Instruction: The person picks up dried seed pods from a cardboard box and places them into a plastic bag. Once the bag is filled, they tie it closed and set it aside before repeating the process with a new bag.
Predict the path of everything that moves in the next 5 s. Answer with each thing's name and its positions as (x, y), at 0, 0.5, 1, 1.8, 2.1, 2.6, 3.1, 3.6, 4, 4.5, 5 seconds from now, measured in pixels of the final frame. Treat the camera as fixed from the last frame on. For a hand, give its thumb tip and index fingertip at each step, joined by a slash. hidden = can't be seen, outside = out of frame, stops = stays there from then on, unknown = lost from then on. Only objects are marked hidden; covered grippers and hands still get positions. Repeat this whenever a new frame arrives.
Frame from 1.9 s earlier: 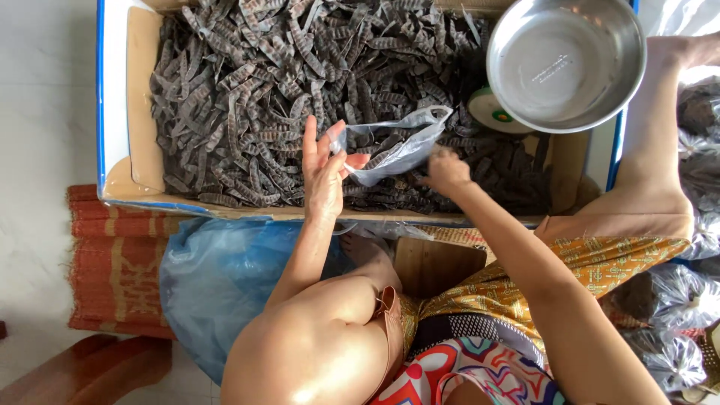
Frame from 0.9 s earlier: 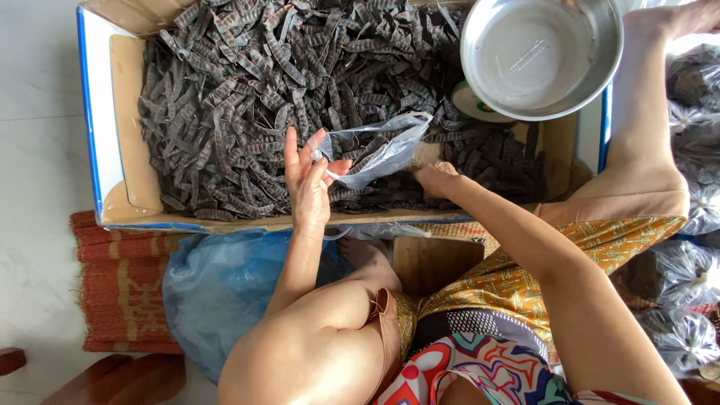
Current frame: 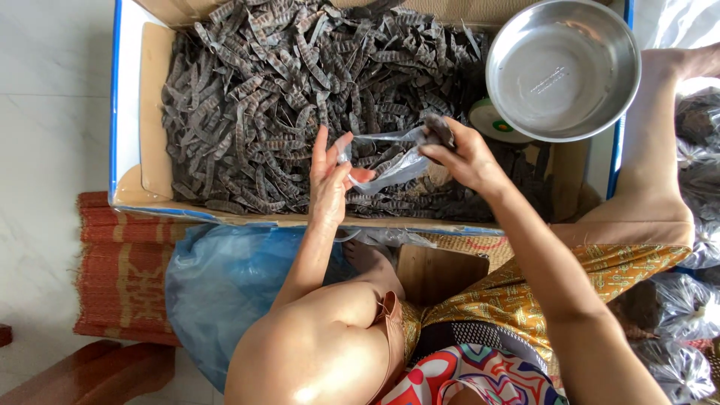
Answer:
handful of dried seed pods: (436, 129) (390, 150) hidden hidden hidden hidden hidden hidden hidden hidden hidden
handful of dried seed pods: hidden hidden hidden hidden hidden (454, 194) (401, 168) hidden hidden hidden hidden
left hand: (345, 164)/(322, 127) (346, 166)/(320, 130) (345, 168)/(318, 129) (345, 166)/(318, 128) (344, 164)/(317, 127) (346, 165)/(322, 128) (361, 171)/(344, 131) (353, 169)/(330, 132) stops
right hand: (423, 152)/(424, 134) (391, 165)/(386, 148) (410, 212)/(418, 182) (390, 217)/(397, 205) (409, 217)/(408, 204) (457, 209)/(456, 197) (412, 176)/(418, 168) (412, 157)/(396, 136) (448, 165)/(445, 160) (442, 218)/(437, 188) (455, 217)/(441, 207)

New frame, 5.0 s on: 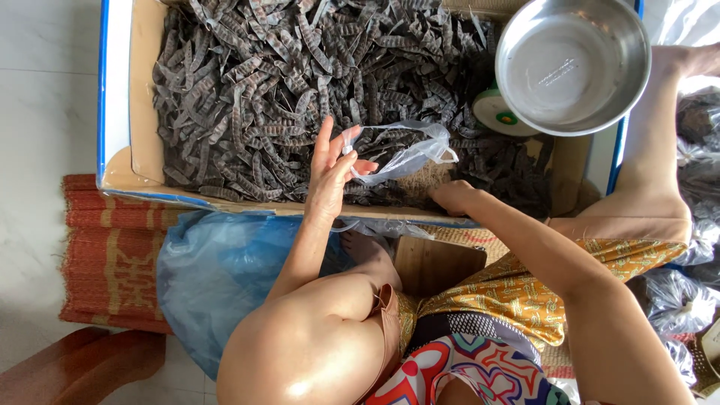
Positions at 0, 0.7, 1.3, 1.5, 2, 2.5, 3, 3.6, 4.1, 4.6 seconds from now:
clear plastic bag: (403, 152) (384, 152) (385, 155) (389, 152) (401, 151) (449, 138) (624, 59) (604, 64) (608, 65) (581, 49)
handful of dried seed pods: hidden (417, 157) (378, 146) hidden hidden hidden hidden hidden hidden hidden
left hand: (350, 152)/(327, 116) (348, 151)/(329, 115) (349, 152)/(328, 116) (349, 150)/(329, 114) (349, 151)/(332, 114) (370, 121)/(354, 49) outside (602, 2)/outside outside outside
right hand: (451, 207)/(437, 197) (415, 169)/(406, 147) (390, 158)/(379, 135) (413, 142)/(405, 124) (453, 142)/(455, 141) (544, 127)/(542, 127) outside outside outside (580, 71)/(612, 23)

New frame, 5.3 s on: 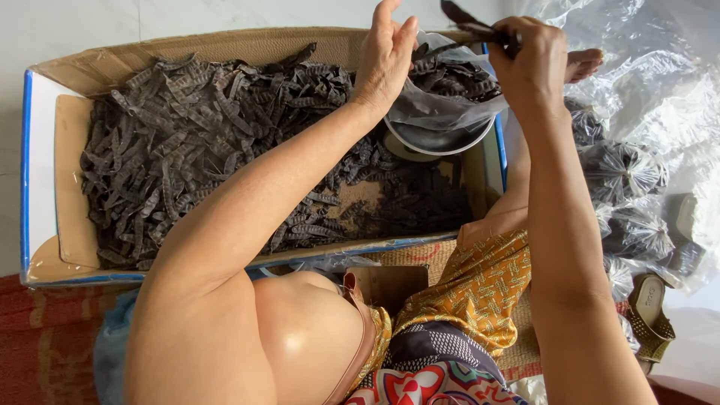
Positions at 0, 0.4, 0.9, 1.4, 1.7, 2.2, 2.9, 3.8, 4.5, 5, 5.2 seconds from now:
clear plastic bag: (448, 90) (447, 83) (448, 86) (454, 83) (448, 96) (376, 171) (344, 220) (345, 205) (346, 201) (361, 228) (358, 218)
few long dark seed pods: (481, 27) (569, 16) (415, 189) hidden hidden hidden hidden hidden hidden hidden hidden
left hand: (415, 24)/outside (395, 12)/outside (418, 36)/(407, 25) (420, 56)/(414, 62) (423, 55)/(413, 61) (362, 137)/(367, 128) (342, 207)/(343, 209) (346, 215)/(338, 212) (343, 210)/(337, 207) (348, 220)/(346, 223) (347, 220)/(346, 223)
right hand: (498, 45)/(498, 35) (567, 23)/(580, 8) (429, 184)/(428, 172) (503, 114)/(522, 111) (513, 53)/(522, 47) (410, 136)/(415, 128) (344, 207)/(340, 197) (344, 215)/(341, 202) (348, 226)/(347, 220) (349, 219)/(343, 213) (352, 220)/(343, 213)

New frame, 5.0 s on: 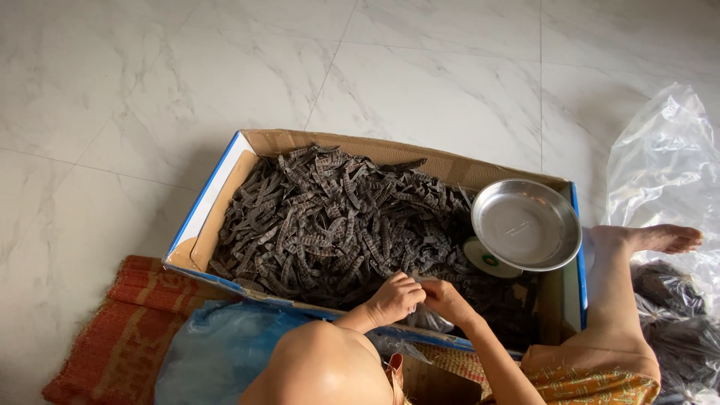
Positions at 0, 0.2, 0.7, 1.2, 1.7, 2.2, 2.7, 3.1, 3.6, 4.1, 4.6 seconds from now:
clear plastic bag: (428, 312) (427, 301) (427, 297) (424, 291) stops
left hand: (418, 299)/(416, 301) (417, 297)/(416, 300) (417, 294)/(411, 297) (431, 306)/(429, 309) (427, 302)/(428, 296) (425, 296)/(423, 287) (419, 295)/(419, 288) (424, 288)/(425, 289) (420, 288)/(420, 288) (418, 288)/(417, 286) (421, 296)/(420, 292)
right hand: (418, 300)/(414, 292) (420, 303)/(414, 294) (440, 290)/(446, 285) (452, 295)/(454, 285) (428, 301)/(428, 296) (427, 292)/(427, 287) (428, 291)/(430, 286) (435, 284)/(435, 287) (429, 287)/(427, 288) (424, 297)/(425, 291) (427, 295)/(424, 296)

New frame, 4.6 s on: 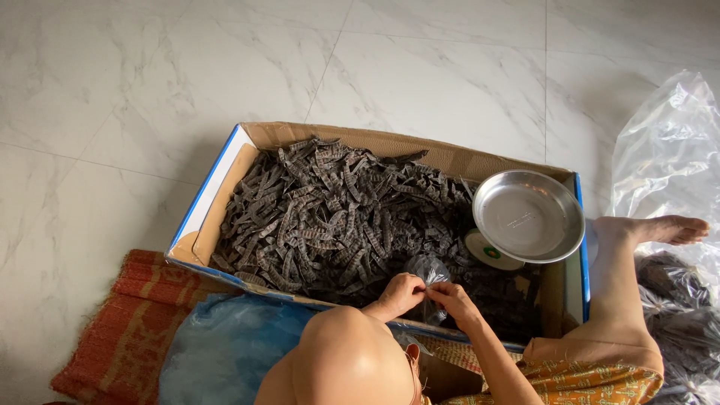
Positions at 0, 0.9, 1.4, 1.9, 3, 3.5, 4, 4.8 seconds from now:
clear plastic bag: (426, 283) (427, 283) (429, 287) (437, 256) (681, 327) hidden hidden hidden
left hand: (423, 293)/(423, 289) (418, 295)/(416, 292) (414, 282)/(416, 278) (389, 270)/(383, 255) (341, 289)/(332, 268) (312, 397)/(304, 362) (281, 328)/(281, 312) (296, 300)/(301, 302)
right hand: (429, 292)/(426, 293) (437, 297)/(431, 291) (418, 298)/(432, 298) (452, 259)/(456, 265) (687, 346)/(713, 351) unknown

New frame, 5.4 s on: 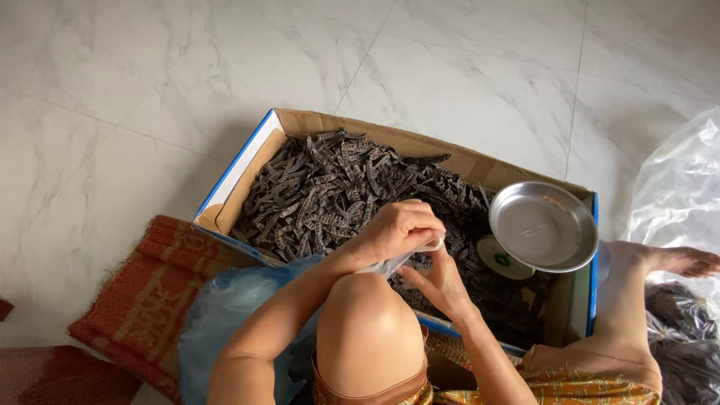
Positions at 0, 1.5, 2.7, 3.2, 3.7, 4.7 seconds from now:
clear plastic bag: (394, 261) (432, 224) (420, 249) (439, 254) (420, 256) (409, 241)
left hand: (436, 234)/(440, 233) (416, 210)/(419, 214) (386, 211)/(395, 212) (425, 247)/(427, 250) (414, 227)/(395, 212) (377, 236)/(384, 219)
right hand: (403, 266)/(416, 236) (428, 230)/(437, 221) (436, 256)/(430, 249) (463, 242)/(457, 236) (422, 265)/(428, 233) (450, 248)/(449, 242)

